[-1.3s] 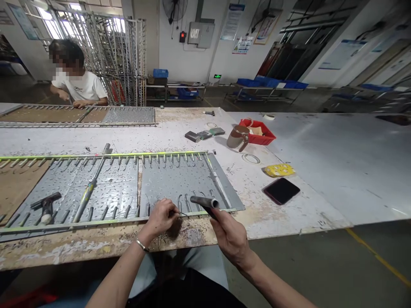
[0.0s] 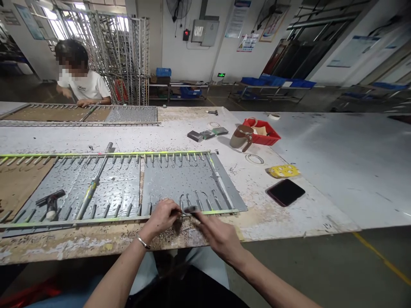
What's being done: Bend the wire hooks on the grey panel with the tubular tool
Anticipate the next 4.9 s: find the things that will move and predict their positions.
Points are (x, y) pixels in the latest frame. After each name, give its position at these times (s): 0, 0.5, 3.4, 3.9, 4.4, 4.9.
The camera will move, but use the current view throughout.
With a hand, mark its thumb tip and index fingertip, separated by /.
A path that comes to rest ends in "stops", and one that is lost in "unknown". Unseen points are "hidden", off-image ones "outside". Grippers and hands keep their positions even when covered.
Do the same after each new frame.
T-shaped tubular metal tool: (193, 211) (202, 202) hidden hidden (207, 181) (206, 177)
thin wire hook: (184, 214) (183, 213) hidden hidden (168, 203) (184, 199)

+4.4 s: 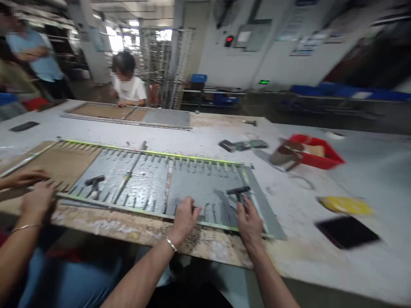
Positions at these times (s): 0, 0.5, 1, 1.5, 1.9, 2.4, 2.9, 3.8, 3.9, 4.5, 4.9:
T-shaped tubular metal tool: (239, 192) (239, 188) (253, 198) (254, 222) (240, 225) (260, 227) (246, 222) (248, 221) (259, 219) (261, 220) (247, 222)
thin wire hook: (193, 205) (211, 206) (220, 217) (221, 218) (221, 222) (221, 219) stops
left hand: (197, 210)/(197, 207) (207, 210)/(206, 214) (215, 214)/(216, 217) stops
right hand: (242, 204)/(243, 198) (241, 201)/(241, 193) (258, 216)/(255, 204) (263, 243)/(262, 223) (258, 245)/(251, 224) (264, 246)/(266, 228) (258, 242)/(253, 223) (260, 240)/(255, 221) (266, 242)/(264, 223) (265, 243)/(267, 225) (262, 244)/(259, 225)

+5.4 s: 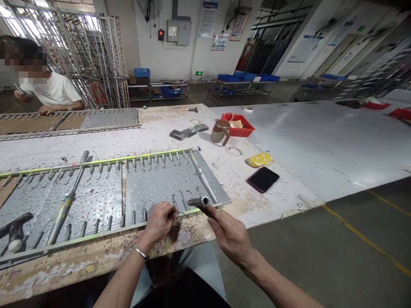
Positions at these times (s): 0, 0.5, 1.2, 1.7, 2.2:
T-shaped tubular metal tool: (199, 203) (191, 212) (194, 204) (187, 211) (196, 200)
right hand: (210, 221)/(205, 206) (206, 223)/(197, 207) (205, 219)/(199, 204) (204, 220)/(195, 206) (207, 218)/(203, 203)

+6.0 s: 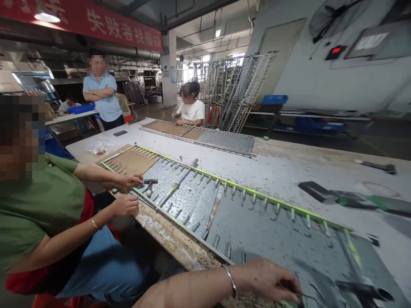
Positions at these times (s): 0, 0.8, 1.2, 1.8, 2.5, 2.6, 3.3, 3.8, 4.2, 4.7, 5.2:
thin wire hook: (308, 297) (307, 293) (303, 290) (308, 294) (304, 295) (305, 295) (302, 294) (306, 293) (303, 294) (310, 301) (305, 301)
left hand: (296, 304)/(296, 292) (297, 287)/(297, 294) (297, 282)/(291, 291) (297, 283)/(301, 292) (294, 284)/(291, 292) (294, 284)/(292, 293) (290, 283)/(291, 294) (291, 281)/(293, 298) (289, 281)/(292, 294) (300, 288)/(299, 302) (295, 288)/(296, 297)

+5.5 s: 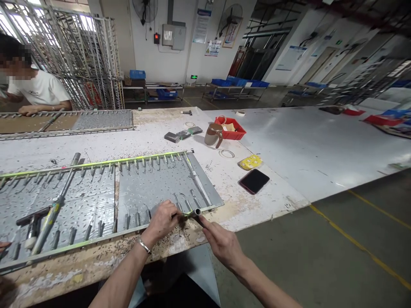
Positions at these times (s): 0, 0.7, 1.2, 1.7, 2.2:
T-shaped tubular metal tool: (195, 214) (200, 206) (191, 212) (202, 200) (192, 208)
right hand: (211, 229)/(204, 214) (211, 223)/(205, 209) (207, 224)/(199, 209) (209, 220)/(204, 205) (206, 219)/(198, 205)

